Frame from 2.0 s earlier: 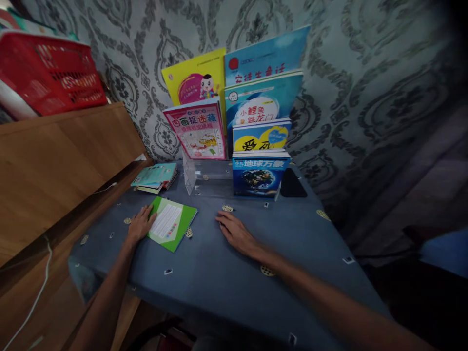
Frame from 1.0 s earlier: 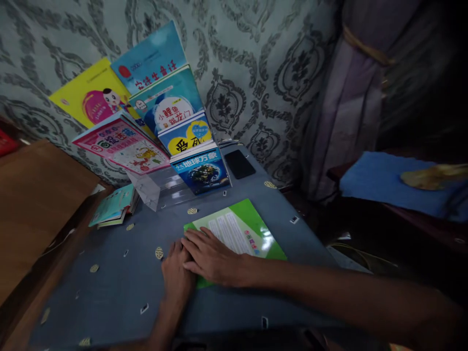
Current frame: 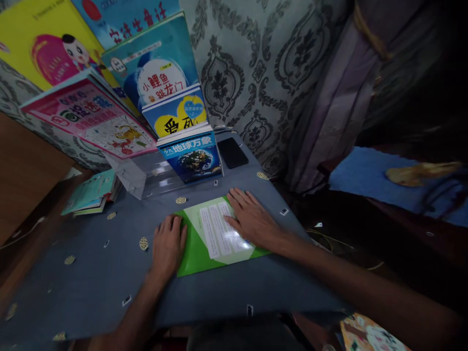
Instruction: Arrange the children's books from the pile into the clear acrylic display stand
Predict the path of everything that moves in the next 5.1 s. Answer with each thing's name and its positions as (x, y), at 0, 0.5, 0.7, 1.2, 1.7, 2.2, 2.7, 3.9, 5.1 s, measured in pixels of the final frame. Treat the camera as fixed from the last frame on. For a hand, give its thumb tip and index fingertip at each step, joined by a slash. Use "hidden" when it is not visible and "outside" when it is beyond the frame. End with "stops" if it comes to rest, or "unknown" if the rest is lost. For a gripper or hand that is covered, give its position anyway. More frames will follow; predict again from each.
left hand: (182, 225)/(182, 223) (212, 228)/(213, 207) (203, 228)/(205, 207) (199, 225)/(204, 211) (215, 230)/(213, 212) (216, 232)/(214, 212) (218, 234)/(216, 215) (189, 216)/(192, 204) (190, 219)/(195, 208)
right hand: (224, 215)/(224, 196) (227, 217)/(223, 194) (229, 216)/(225, 191) (227, 216)/(227, 197) (223, 218)/(227, 198) (239, 241)/(236, 210) (250, 260)/(242, 221) (198, 293)/(185, 256) (234, 238)/(227, 213)

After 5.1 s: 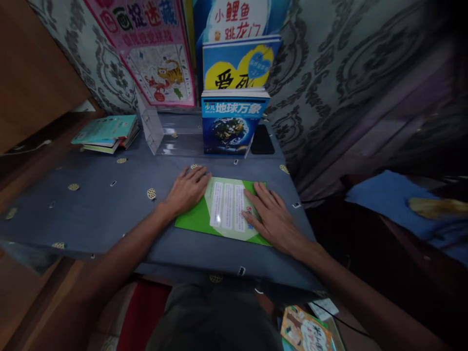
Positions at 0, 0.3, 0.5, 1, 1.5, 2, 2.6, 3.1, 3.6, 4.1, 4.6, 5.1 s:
left hand: (206, 184)/(211, 177) (222, 217)/(223, 198) (230, 239)/(230, 208) (217, 240)/(227, 212) (205, 198)/(207, 195) (207, 199)/(211, 193) (210, 198)/(212, 190) (246, 258)/(267, 242) (222, 196)/(232, 191) (206, 164)/(212, 164) stops
right hand: (244, 212)/(242, 190) (244, 212)/(242, 190) (243, 212)/(243, 192) (247, 241)/(248, 213) (235, 237)/(230, 227) (189, 182)/(187, 172) (234, 181)/(232, 164) unknown

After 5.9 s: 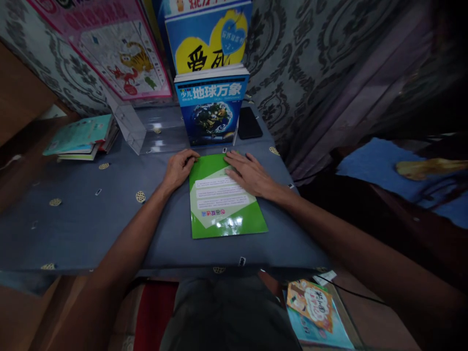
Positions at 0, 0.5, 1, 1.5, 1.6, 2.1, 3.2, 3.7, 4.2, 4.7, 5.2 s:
green children's picture book: (222, 191) (221, 192) (226, 236) (225, 238) (226, 239) (221, 234) (187, 198) stops
left hand: (192, 158)/(200, 158) (202, 166)/(205, 161) (205, 195)/(211, 189) (204, 196)/(210, 190) (204, 197)/(211, 190) (197, 191)/(207, 188) (209, 173)/(214, 167) (183, 163)/(193, 155) (206, 172)/(218, 164) (216, 180)/(226, 174) (219, 185)/(227, 179)
right hand: (226, 170)/(221, 158) (227, 172)/(223, 159) (238, 222)/(229, 200) (270, 270)/(242, 253) (266, 261)/(240, 251) (254, 245)/(234, 236) (227, 177)/(216, 174) (214, 181)/(207, 175) (218, 179)/(211, 174) (233, 173)/(225, 174) (229, 177)/(220, 177)

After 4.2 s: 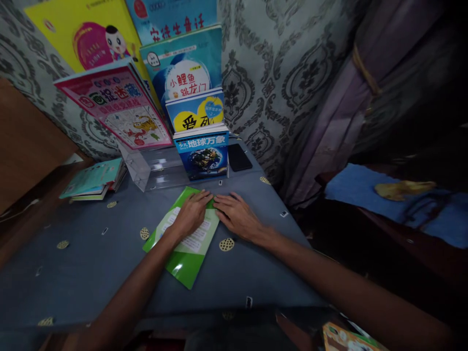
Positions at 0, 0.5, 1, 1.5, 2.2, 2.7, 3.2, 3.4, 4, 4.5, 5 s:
green children's picture book: (187, 232) (187, 232) (187, 231) (187, 231) (199, 222) (200, 223) (197, 222) (197, 221) (196, 222) (195, 224) (181, 249)
left hand: (205, 205)/(215, 197) (214, 213)/(223, 206) (218, 218)/(225, 211) (202, 216)/(209, 206) (191, 210)/(193, 201) (212, 213)/(220, 209) (211, 215)/(220, 210) (211, 215)/(219, 210) (222, 245)/(235, 247) (223, 242)/(232, 234) (213, 224)/(212, 217)
right hand: (216, 211)/(209, 206) (229, 205)/(223, 205) (226, 209)/(218, 209) (224, 212)/(219, 211) (210, 195)/(204, 187) (215, 198)/(206, 191) (241, 248)/(224, 239) (250, 265)/(230, 256) (258, 265)/(233, 257) (253, 261)/(232, 253) (244, 231)/(224, 228)

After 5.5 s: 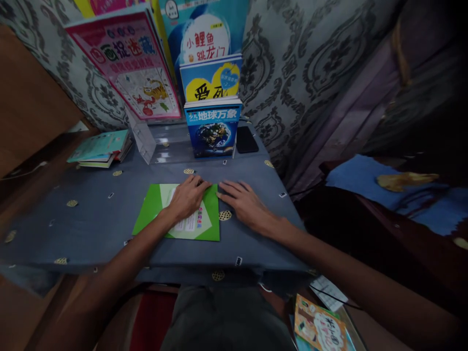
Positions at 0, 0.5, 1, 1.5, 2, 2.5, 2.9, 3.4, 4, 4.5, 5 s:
green children's picture book: (181, 210) (181, 210) (181, 210) (181, 211) (181, 210) (181, 209) (199, 205) (203, 181) (208, 196) (208, 199) (208, 201)
left hand: (204, 189)/(210, 184) (202, 190)/(211, 188) (207, 197)/(218, 194) (207, 198)/(218, 194) (201, 240)/(206, 210) (185, 237)/(188, 218) (179, 210)/(174, 228) (168, 163)/(181, 170) (181, 179)/(179, 190) (203, 174)/(205, 171) (188, 170)/(197, 165)
right hand: (234, 203)/(214, 196) (232, 205)/(211, 203) (228, 188)/(211, 179) (230, 190)/(210, 175) (226, 195)/(209, 193) (225, 198)/(210, 192) (222, 202)/(216, 197) (227, 196)/(225, 198) (220, 197)/(230, 203) (216, 185)/(212, 183) (222, 169)/(215, 169)

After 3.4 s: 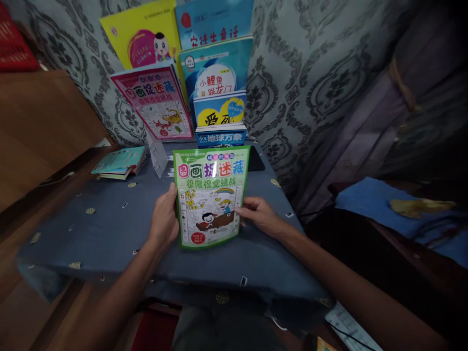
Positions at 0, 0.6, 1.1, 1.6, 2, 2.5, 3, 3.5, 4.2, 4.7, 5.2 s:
green children's picture book: (210, 197) (214, 211) stops
left hand: (180, 179)/(190, 186) (189, 193)/(187, 204) (210, 189)/(212, 187) (197, 185)/(205, 180) (193, 183)/(199, 181) (203, 190)/(209, 189) (207, 191)/(211, 188) (207, 191)/(211, 189) (221, 184)/(223, 179) (217, 183)/(223, 179) (216, 183)/(223, 178)
right hand: (232, 212)/(230, 214) (225, 213)/(235, 220) (222, 201)/(219, 199) (229, 185)/(222, 185) (233, 185)/(225, 184) (233, 186)/(225, 183) (235, 186)/(226, 183) (240, 185)/(230, 179) (241, 185)/(231, 177) (239, 183)/(232, 173) (232, 181)/(232, 172)

